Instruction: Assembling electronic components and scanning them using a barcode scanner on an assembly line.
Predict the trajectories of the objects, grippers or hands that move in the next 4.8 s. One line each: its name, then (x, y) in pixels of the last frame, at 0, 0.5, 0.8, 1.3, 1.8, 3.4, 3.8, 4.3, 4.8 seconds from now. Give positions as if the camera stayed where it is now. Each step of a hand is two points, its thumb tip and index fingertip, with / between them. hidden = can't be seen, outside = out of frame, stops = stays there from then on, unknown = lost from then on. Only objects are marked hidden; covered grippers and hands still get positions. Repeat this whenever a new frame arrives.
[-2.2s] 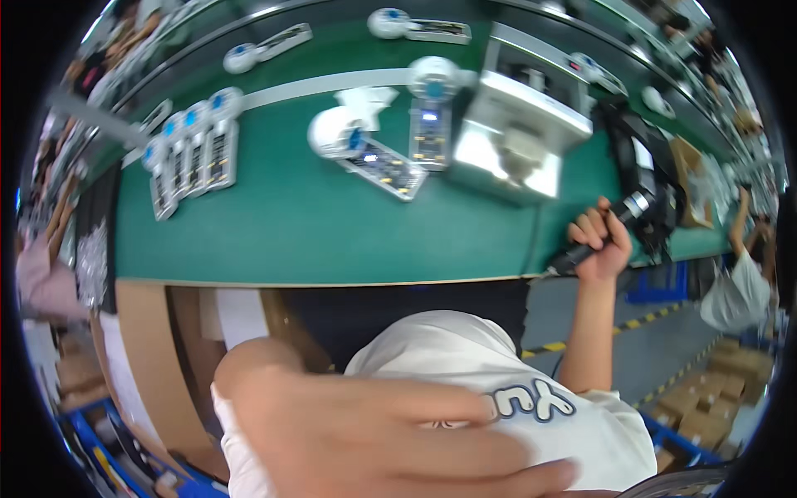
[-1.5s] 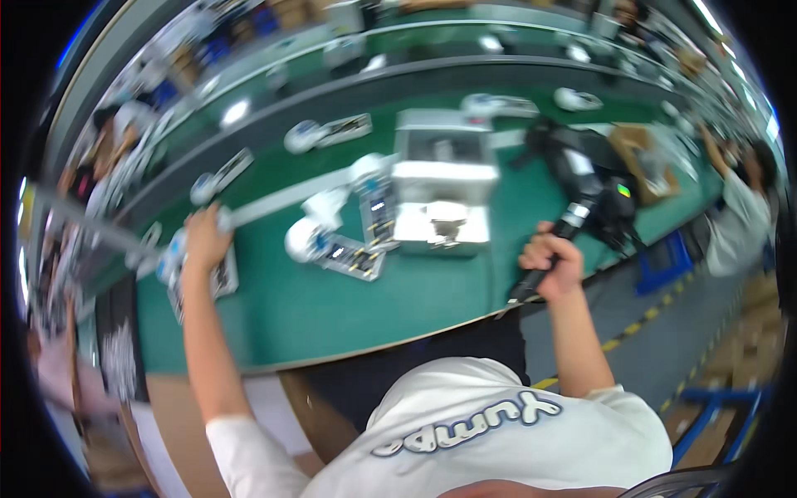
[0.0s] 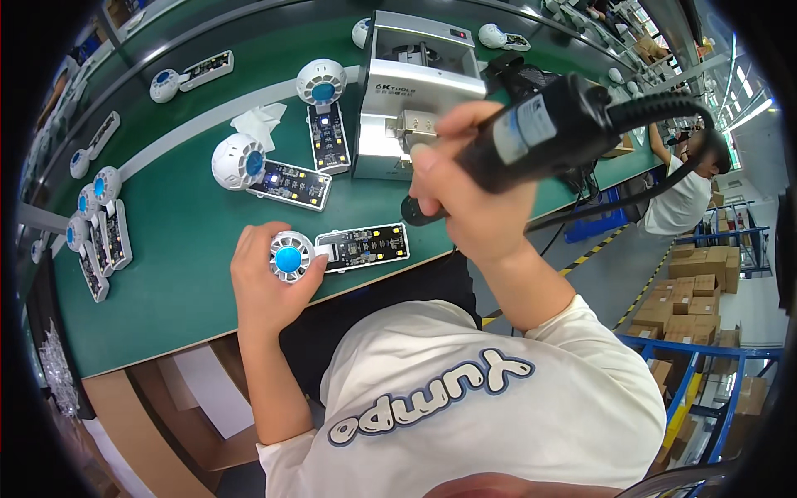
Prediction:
black electric screwdriver: (517, 146) (515, 167) (511, 157) (542, 121) (523, 190) (430, 138) (425, 144) (427, 140) (418, 145)
right hand: (418, 157)/(445, 123) (432, 180)/(452, 148) (421, 176)/(441, 142) (440, 121)/(472, 95) (432, 201)/(454, 166) (323, 190)/(339, 155) (325, 188)/(343, 150) (324, 185)/(341, 144) (319, 195)/(332, 153)

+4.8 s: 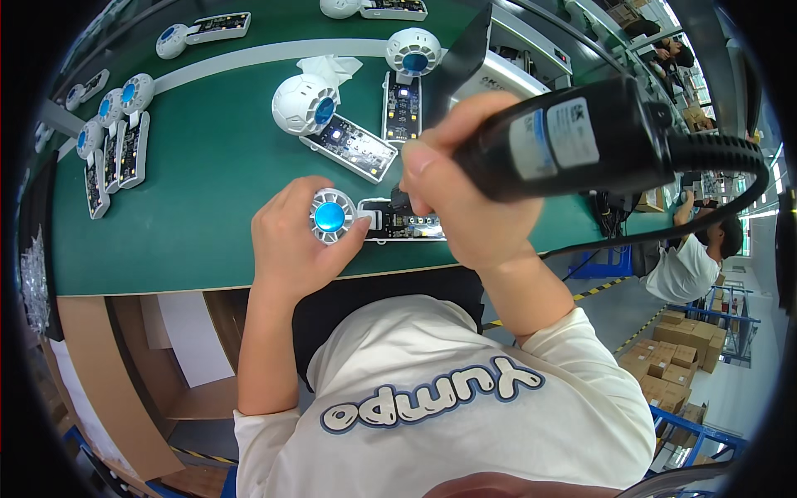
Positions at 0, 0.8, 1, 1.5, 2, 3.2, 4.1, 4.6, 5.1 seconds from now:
black electric screwdriver: (536, 147) (642, 148) (622, 184) (554, 214) (509, 167) (558, 201) (643, 195) (612, 179) (589, 188)
white handheld fan with exposed circuit board: (375, 220) (393, 222) (389, 223) (380, 222) (376, 221) outside stops
white handheld fan with exposed circuit board: (135, 132) (135, 132) (135, 132) (135, 132) (135, 132) (135, 132) (385, 258) (398, 223) (397, 222)
left hand: (359, 218)/(331, 192) (358, 220)/(329, 192) (362, 217)/(331, 191) (366, 219)/(334, 191) (366, 214)/(333, 189) (187, 56)/(175, 37) (358, 238)/(326, 181) (362, 229)/(332, 189) (360, 227)/(330, 190)
right hand: (410, 160)/(444, 120) (566, 111)/(598, 96) (543, 147)/(570, 119) (437, 206)/(473, 159) (394, 195)/(421, 144) (516, 195)/(540, 183) (573, 163)/(600, 146) (532, 161)/(558, 129) (513, 177)/(537, 145)

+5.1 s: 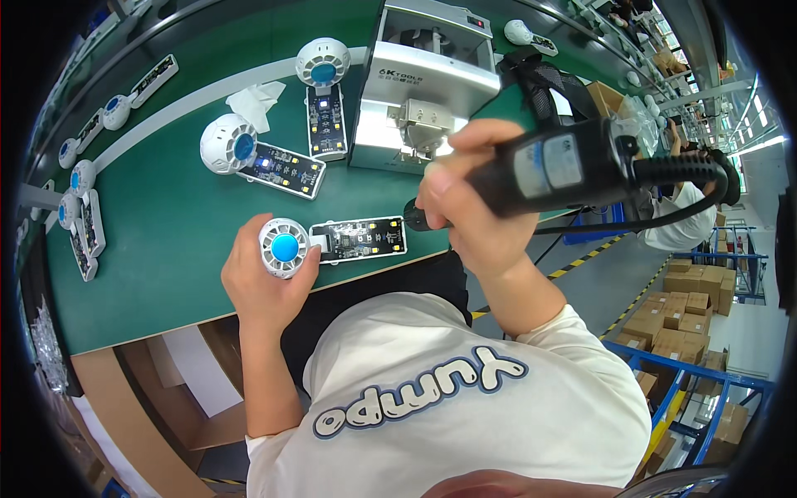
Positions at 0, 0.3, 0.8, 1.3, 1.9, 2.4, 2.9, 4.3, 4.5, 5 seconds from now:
black electric screwdriver: (529, 174) (509, 155) (522, 76) (494, 147) (545, 102) (480, 142) (405, 132) (431, 203) (417, 206) (475, 169)
white handheld fan with exposed circuit board: (334, 243) (332, 234) (322, 217) (315, 209) (319, 208) (304, 211) (281, 240) (274, 257) (269, 257) (154, 327)
left hand: (310, 247)/(273, 220) (309, 246)/(272, 216) (302, 234)/(265, 213) (298, 231)/(262, 210) (301, 231)/(264, 210) (302, 227)/(263, 206) (303, 234)/(260, 212) (304, 236)/(263, 215) (306, 234)/(264, 214) (174, 280)/(145, 253)
right hand: (432, 180)/(457, 135) (412, 172)/(435, 139) (432, 73)/(465, 50) (408, 156)/(432, 123) (453, 71)/(489, 47) (379, 144)/(407, 97) (298, 164)/(319, 124) (328, 218)/(349, 171) (314, 219)/(327, 183) (423, 173)/(447, 148)

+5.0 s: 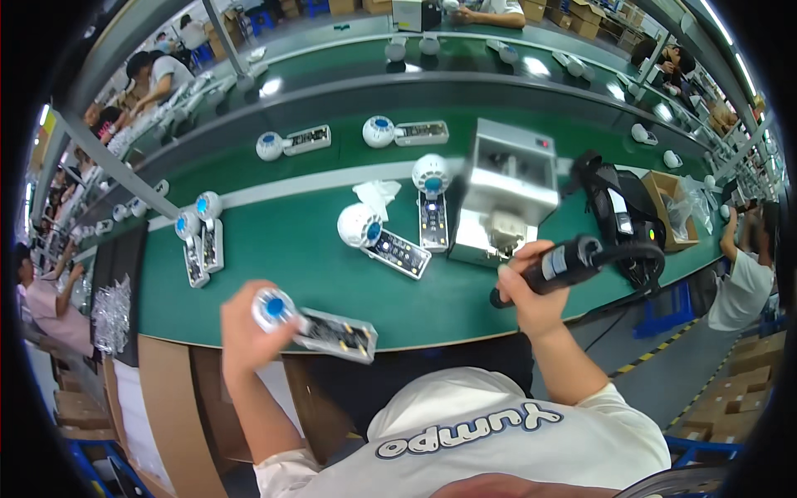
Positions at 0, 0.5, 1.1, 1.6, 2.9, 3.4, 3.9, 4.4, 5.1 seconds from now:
black electric screwdriver: (548, 270) (556, 285) (564, 285) (619, 243) (595, 187) (566, 198) (499, 205) (454, 204) (551, 198)
white handheld fan with exposed circuit board: (314, 326) (297, 156) (283, 165) stops
white handheld fan with exposed circuit board: (212, 232) (212, 232) (305, 303) (416, 308) (422, 297) (423, 291) (417, 285) stops
left hand: (296, 314)/(275, 286) (287, 161)/(257, 156) (304, 273)/(284, 247) (391, 311)/(370, 279) (398, 307)/(382, 275) (402, 301)/(387, 271) stops
right hand: (510, 272)/(529, 254) (515, 280)/(532, 266) (523, 280)/(542, 263) (538, 228)/(564, 206) (535, 177)/(552, 163) (523, 183)/(540, 176) (439, 223)/(452, 200) (404, 238)/(410, 212) (492, 203)/(510, 181)

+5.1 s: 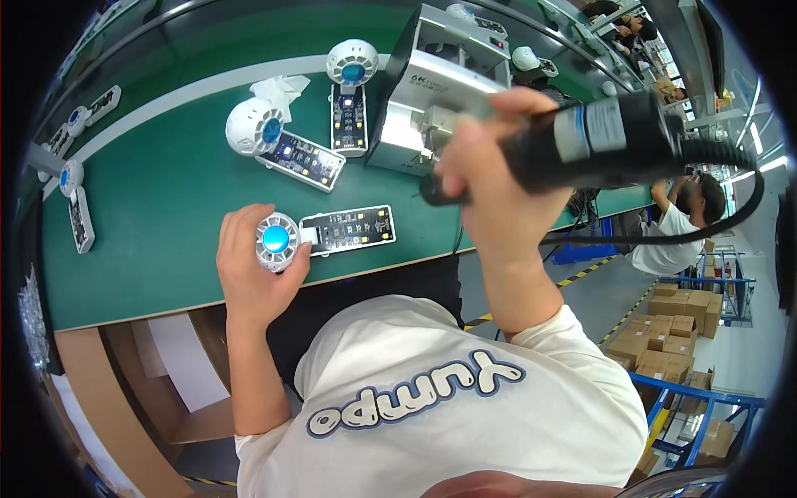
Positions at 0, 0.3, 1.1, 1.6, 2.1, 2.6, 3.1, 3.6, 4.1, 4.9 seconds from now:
black electric screwdriver: (560, 147) (527, 190) (588, 135) (544, 179) (607, 205) (448, 231) (413, 236) (500, 255) (504, 235) (517, 188)
white handheld fan with exposed circuit board: (317, 233) (323, 237) (330, 247) (318, 250) (315, 260) (301, 259) (293, 249) (132, 130) (125, 67) (125, 67)
white handheld fan with exposed circuit board: (77, 208) (77, 208) (77, 208) (77, 208) (77, 208) (77, 208) (77, 208) (77, 208) (77, 208) (294, 257)
right hand: (457, 130)/(493, 98) (426, 186)/(457, 151) (492, 88)/(534, 72) (453, 157)/(479, 118) (578, 162)/(597, 117) (342, 236)/(362, 175) (312, 247)/(309, 203) (432, 236)/(461, 213) (436, 227)/(462, 209) (470, 185)/(498, 153)

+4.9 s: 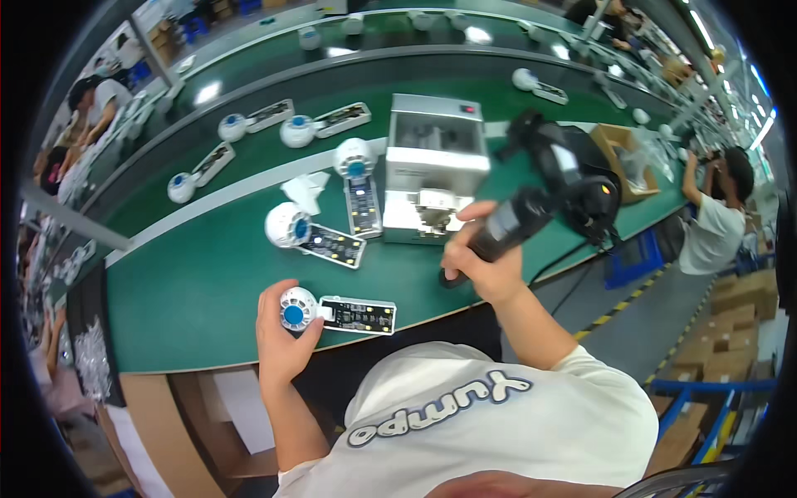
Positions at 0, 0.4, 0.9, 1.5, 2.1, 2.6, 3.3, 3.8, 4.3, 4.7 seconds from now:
black electric screwdriver: (501, 233) (536, 198) (494, 230) (492, 229) (533, 196) (497, 226) (484, 237) (486, 173) (414, 209) (405, 213)
white handheld fan with exposed circuit board: (337, 314) (368, 295) (360, 297) (362, 293) (365, 293) (361, 289) (361, 288) (361, 287) (350, 283) (349, 283)
left hand: (313, 308)/(285, 280) (351, 306)/(324, 280) (349, 305)/(327, 280) (345, 305)/(327, 280) (346, 303)/(326, 280) (347, 301)/(327, 278) (346, 302)/(327, 280) (348, 298)/(328, 278) stops
right hand: (461, 240)/(479, 209) (456, 187)/(490, 165) (423, 234)/(448, 201) (429, 232)/(453, 206) (452, 174)/(483, 157) (428, 237)/(448, 206) (421, 256)/(435, 222) (425, 183)/(447, 159) (354, 226)/(370, 201) (347, 240)/(357, 216)

